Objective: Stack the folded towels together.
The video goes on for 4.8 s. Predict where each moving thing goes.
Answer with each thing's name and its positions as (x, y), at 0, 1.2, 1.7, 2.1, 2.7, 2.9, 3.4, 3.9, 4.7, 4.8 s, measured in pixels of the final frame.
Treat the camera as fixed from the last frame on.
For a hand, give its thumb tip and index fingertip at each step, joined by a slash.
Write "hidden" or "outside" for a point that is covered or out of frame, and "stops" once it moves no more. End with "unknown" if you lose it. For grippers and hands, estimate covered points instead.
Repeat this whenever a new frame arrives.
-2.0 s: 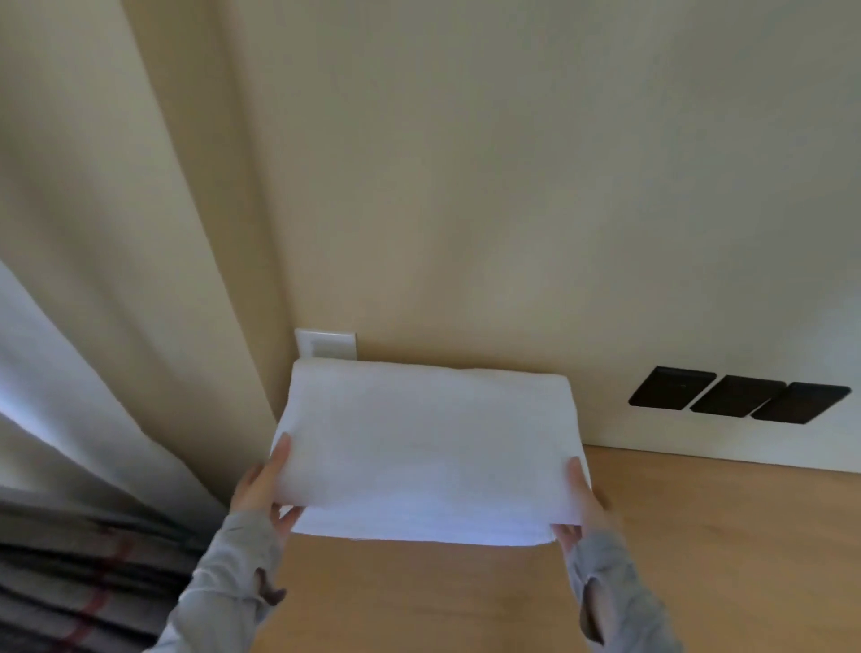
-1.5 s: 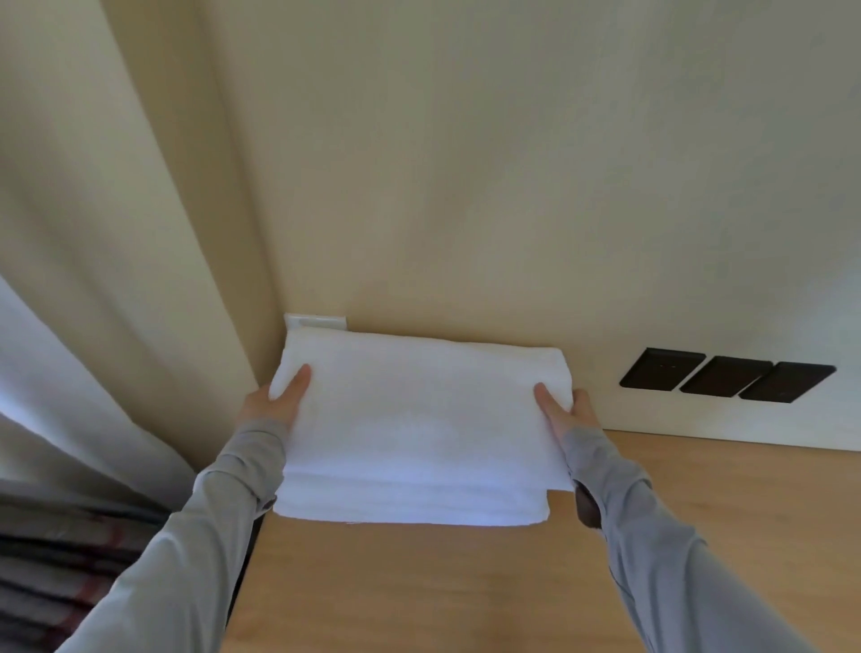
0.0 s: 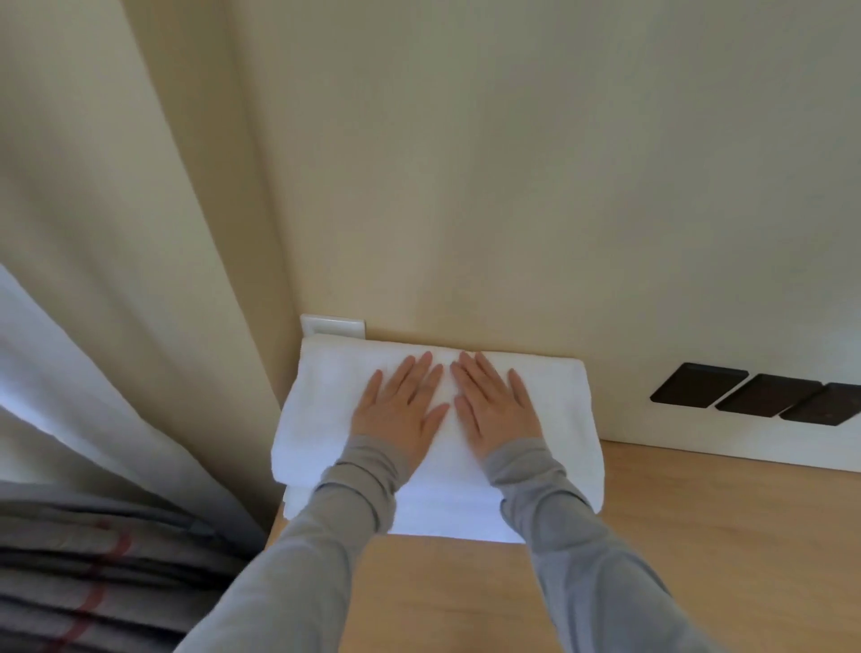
white folded towel: (441, 417) (441, 395) stops
left hand: (437, 398)/(433, 353) (309, 480)/(335, 392) (377, 432)/(362, 379) (470, 439)/(462, 391) outside outside outside outside outside outside
right hand: (461, 393)/(457, 354) (520, 514)/(526, 404) (518, 476)/(541, 414) (570, 461)/(585, 409) outside outside outside outside outside outside

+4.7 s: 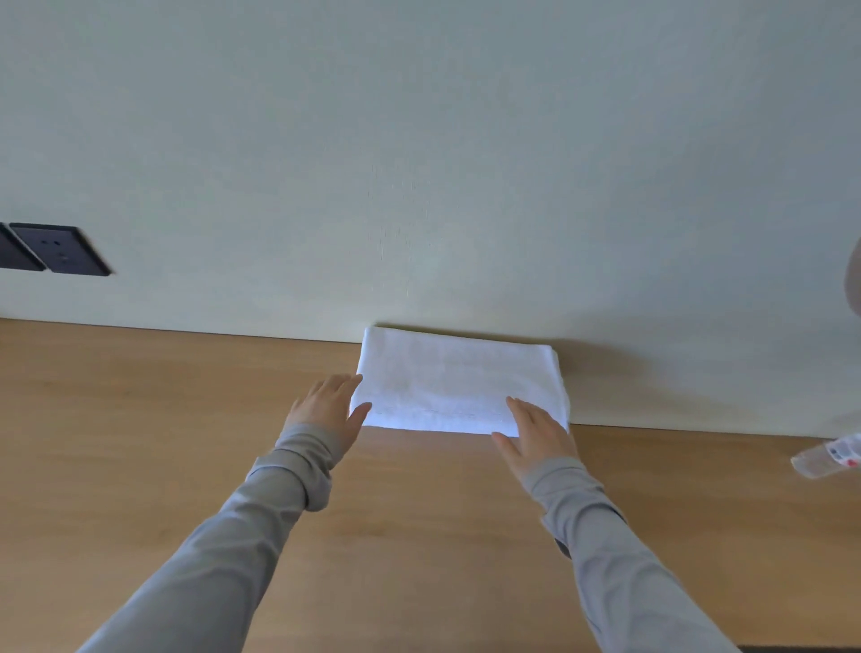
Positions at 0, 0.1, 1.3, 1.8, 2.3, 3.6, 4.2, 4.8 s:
white folded towel: (460, 382) (460, 382) (457, 383) (399, 363) (300, 328) outside outside outside
right hand: (496, 427)/(509, 393) (506, 432)/(521, 405) (524, 390)/(520, 408) unknown

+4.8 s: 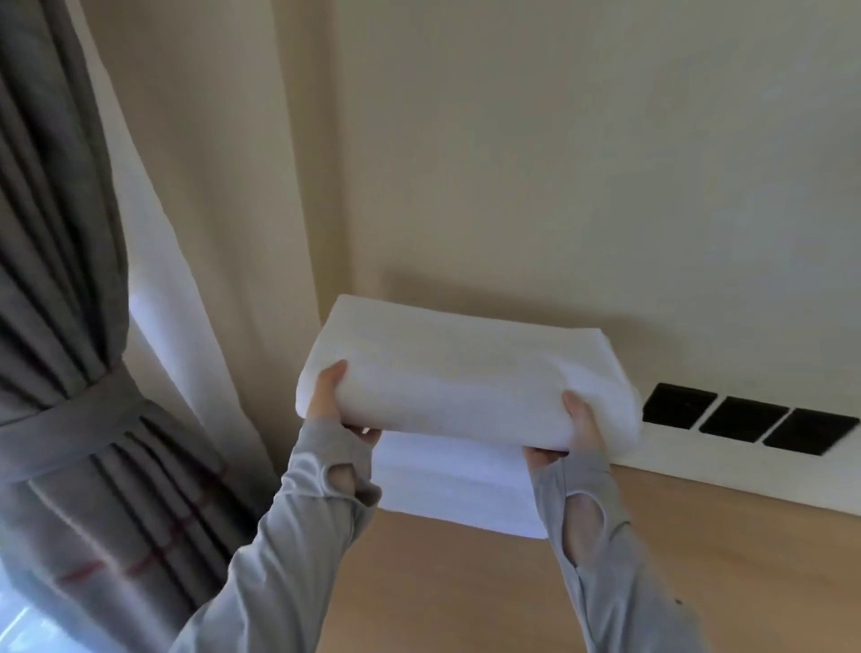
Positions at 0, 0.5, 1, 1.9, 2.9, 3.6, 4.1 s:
white folded towel: (465, 376) (461, 383) (461, 386) stops
left hand: (350, 360)/(342, 386) (371, 371)/(365, 385) (363, 344)/(365, 377) (371, 334)/(353, 356) (451, 374)/(448, 345) (390, 427)/(387, 351) (349, 420)/(376, 350)
right hand: (557, 394)/(543, 392) (530, 404)/(534, 407) (586, 373)/(568, 406) (556, 366)/(574, 379) (476, 377)/(482, 360) (501, 440)/(523, 368) (522, 459)/(539, 372)

